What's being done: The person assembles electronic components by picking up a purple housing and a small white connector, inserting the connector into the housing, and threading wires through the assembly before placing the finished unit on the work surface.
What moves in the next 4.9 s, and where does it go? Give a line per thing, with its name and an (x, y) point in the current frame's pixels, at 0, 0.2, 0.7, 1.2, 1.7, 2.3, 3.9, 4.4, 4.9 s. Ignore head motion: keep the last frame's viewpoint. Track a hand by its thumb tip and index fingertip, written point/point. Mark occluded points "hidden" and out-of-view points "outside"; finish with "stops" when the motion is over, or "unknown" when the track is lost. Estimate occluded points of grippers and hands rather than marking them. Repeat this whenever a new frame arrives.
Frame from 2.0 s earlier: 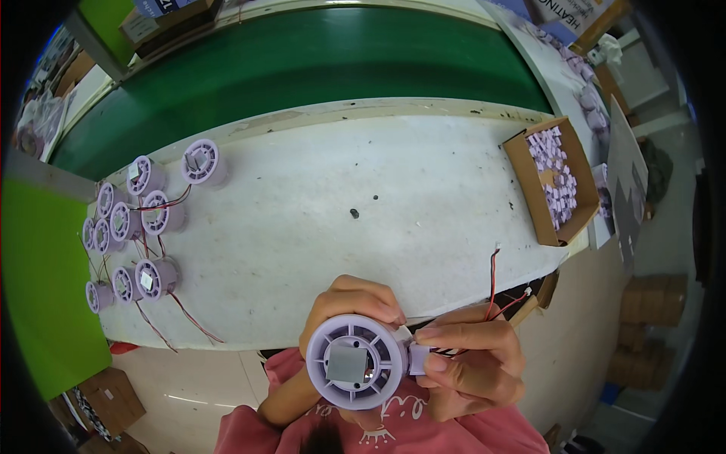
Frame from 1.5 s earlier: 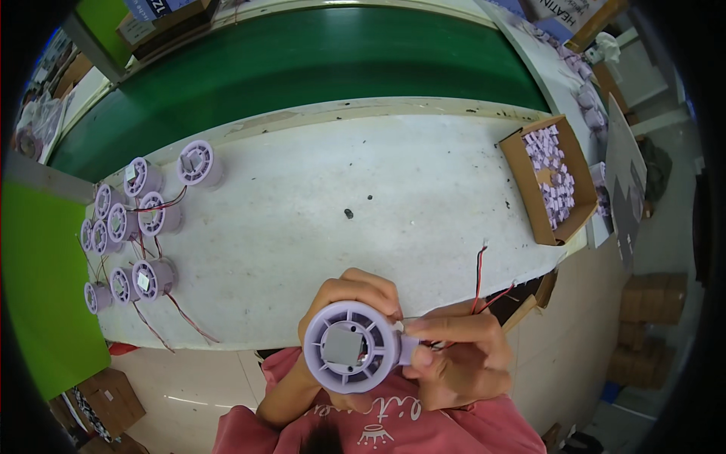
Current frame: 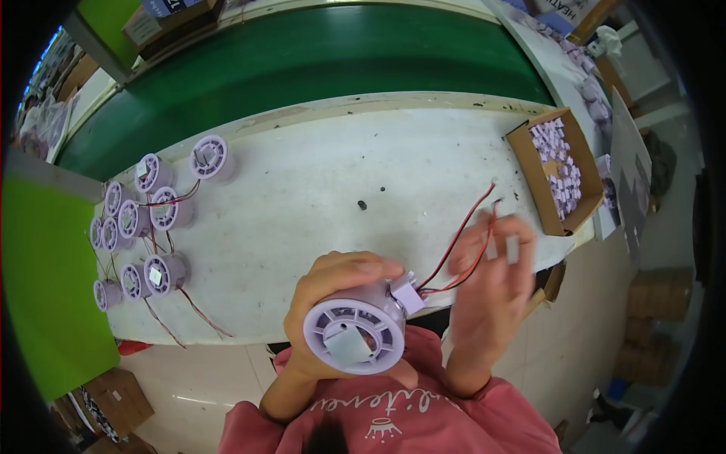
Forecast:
purple round housing with wires: (355, 329) (361, 334) (395, 407) (383, 339) (375, 332) (366, 276) (361, 292) (354, 240) (357, 221)
small lilac square connector: (408, 296) (422, 313) (430, 318) (437, 323) (445, 328) hidden hidden hidden hidden
left hand: (426, 379)/(368, 268) (420, 383)/(384, 278) (403, 398)/(413, 334) (412, 382)/(417, 304) (426, 386)/(428, 283) (367, 302)/(364, 257) (336, 316)/(327, 258) (304, 296)/(297, 276) (305, 294)/(301, 277)
right hand: (511, 270)/(517, 227) (604, 309)/(598, 239) (410, 363)/(376, 361) (439, 235)/(385, 263) (540, 235)/(476, 230) (336, 320)/(335, 263) (339, 315)/(350, 260) (332, 233)/(339, 218) (338, 212)/(345, 205)

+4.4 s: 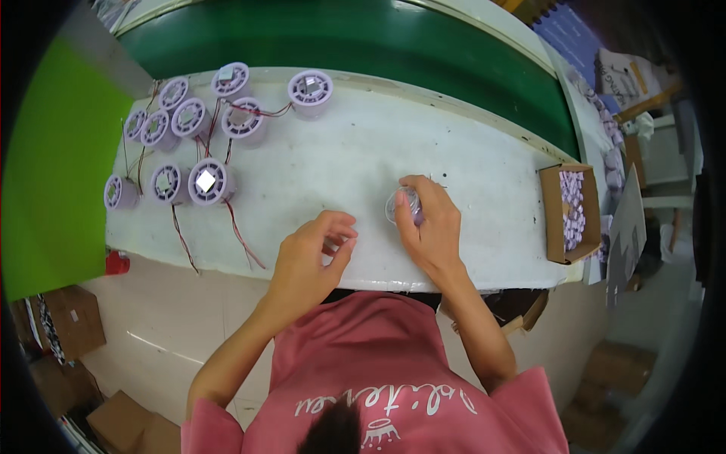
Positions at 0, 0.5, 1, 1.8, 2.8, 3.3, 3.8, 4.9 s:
purple round housing with wires: (405, 207) (410, 191) (467, 226) (450, 267) (449, 240) (494, 205) (497, 187) (516, 195)
small lilac square connector: hidden hidden (456, 226) (418, 255) (435, 236) (464, 213) (483, 197) hidden
left hand: (351, 243)/(349, 223) (357, 239)/(356, 224) (411, 235)/(409, 196) (423, 262)/(421, 221) (432, 244)/(426, 231) (481, 205)/(475, 199) (490, 187)/(478, 191) (497, 200)/(528, 192)
right hand: (395, 192)/(404, 182) (404, 177)/(410, 173) (508, 168)/(450, 160) (512, 226)/(455, 189) (474, 236)/(454, 203) (515, 197)/(507, 184) (606, 233)/(604, 233) (569, 254)/(577, 245)

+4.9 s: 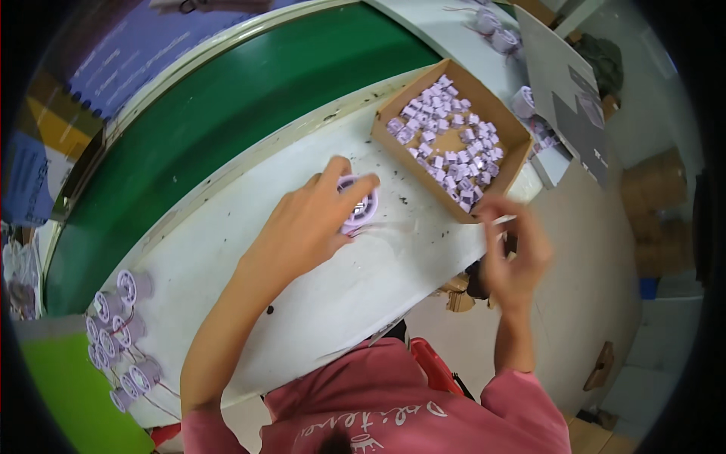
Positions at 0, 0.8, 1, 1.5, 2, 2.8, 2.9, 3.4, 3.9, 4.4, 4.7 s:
purple round housing with wires: (357, 203) (232, 301) (203, 332) hidden hidden (198, 348) stops
small lilac square connector: hidden (278, 290) (265, 295) (238, 325) (262, 329) (317, 264) (320, 259) (254, 245) (185, 218) (184, 240) (180, 248)
purple round housing with wires: (134, 286) (134, 286) (134, 286) (134, 286) (134, 286) (139, 284) (123, 273) hidden hidden hidden hidden
left hand: (339, 229)/(368, 189) (248, 318)/(216, 296) (220, 340)/(186, 322) (237, 348)/(216, 309) (234, 322)/(234, 322) (128, 300)/(143, 266) (124, 292)/(120, 253) (173, 286)/(149, 284) (185, 264)/(196, 258) (174, 268)/(175, 265) (179, 268)/(178, 266)
right hand: (480, 218)/(485, 200) (286, 294)/(270, 279) (276, 303)/(257, 291) (251, 327)/(217, 315) (262, 336)/(249, 316) (315, 274)/(311, 247) (317, 269)/(314, 240) (257, 258)/(243, 234) (191, 232)/(177, 207) (194, 253)/(176, 225) (192, 257)/(170, 231)

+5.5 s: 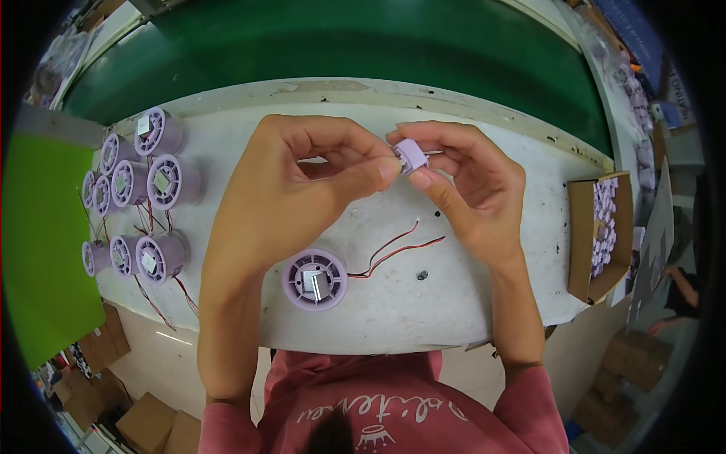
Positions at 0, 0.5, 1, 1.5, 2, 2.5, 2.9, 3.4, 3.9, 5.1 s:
small lilac square connector: (410, 155) (401, 160) (394, 170) (431, 161) (433, 195) (455, 174) (474, 188) (477, 220) (490, 235) (533, 268)
purple round housing with wires: hidden (308, 186) (286, 180) (354, 169) (377, 191) (402, 178) (434, 188) (488, 212) (514, 230) hidden
left hand: (392, 171)/(383, 167) (358, 191)/(344, 115) (298, 218)/(288, 139) (367, 223)/(358, 121) (383, 267)/(367, 130) (417, 268)/(359, 135) (452, 286)/(371, 143) (476, 314)/(364, 151) (467, 337)/(394, 168) (486, 352)/(446, 116)
right hand: (415, 176)/(410, 131) (407, 180)/(402, 144) (406, 179)/(396, 156) (438, 175)/(436, 134) (431, 221)/(438, 157) (448, 210)/(463, 155) (457, 230)/(487, 180) (461, 249)/(505, 209) (472, 259)/(518, 217) (558, 304)/(677, 282)

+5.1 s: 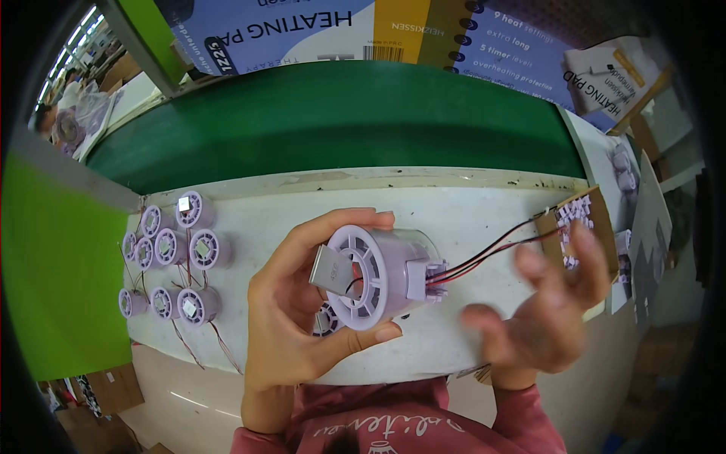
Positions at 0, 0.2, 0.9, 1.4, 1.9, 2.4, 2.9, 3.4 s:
small lilac square connector: (423, 280) (368, 201) (262, 136) (262, 136) hidden hidden hidden hidden
purple round housing with wires: (377, 276) (283, 238) (224, 167) (169, 189) stops
purple round housing with wires: (197, 305) (197, 305) (197, 305) (216, 318) (234, 314) (254, 310) stops
small lilac square connector: hidden hidden hidden hidden (508, 240) (361, 215) (336, 242) (339, 243)
left hand: (409, 336)/(362, 209) (350, 250)/(314, 165) (233, 182)/(216, 169) (247, 325)/(213, 295) (274, 280)/(273, 277) (310, 249)/(319, 246) (300, 255)/(310, 256) (305, 265)/(314, 259)
right hand: (468, 306)/(545, 264) (580, 221)/(594, 199) (576, 262)/(578, 253) (578, 254)/(578, 246) (511, 249)/(512, 209) (365, 224)/(360, 174) (340, 256)/(338, 212) (341, 261)/(333, 223)

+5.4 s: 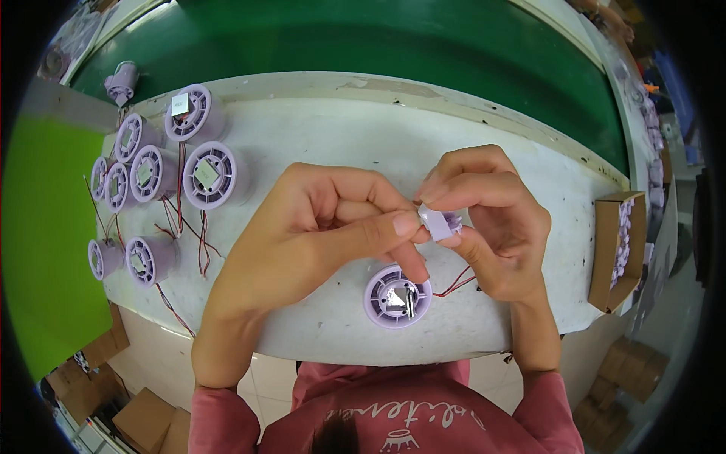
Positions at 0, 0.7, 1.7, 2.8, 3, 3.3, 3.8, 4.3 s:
purple round housing with wires: hidden hidden (296, 238) (326, 287) (332, 295) (328, 312) (333, 346) (252, 7)
small lilac square connector: (439, 221) (438, 210) (352, 198) (424, 248) (428, 257) (417, 287) (443, 318) outside
left hand: (414, 220)/(415, 233) (395, 244)/(375, 214) (353, 272)/(293, 195) (391, 352)/(332, 200) (397, 390)/(332, 209) (401, 410)/(330, 222) (409, 384)/(350, 222) (268, 25)/outside
right hand: (433, 237)/(432, 191) (440, 224)/(426, 187) (377, 225)/(340, 188) (409, 285)/(409, 219) (414, 317)/(433, 230) (400, 358)/(425, 263) (406, 321)/(420, 294) (599, 216)/(622, 166)

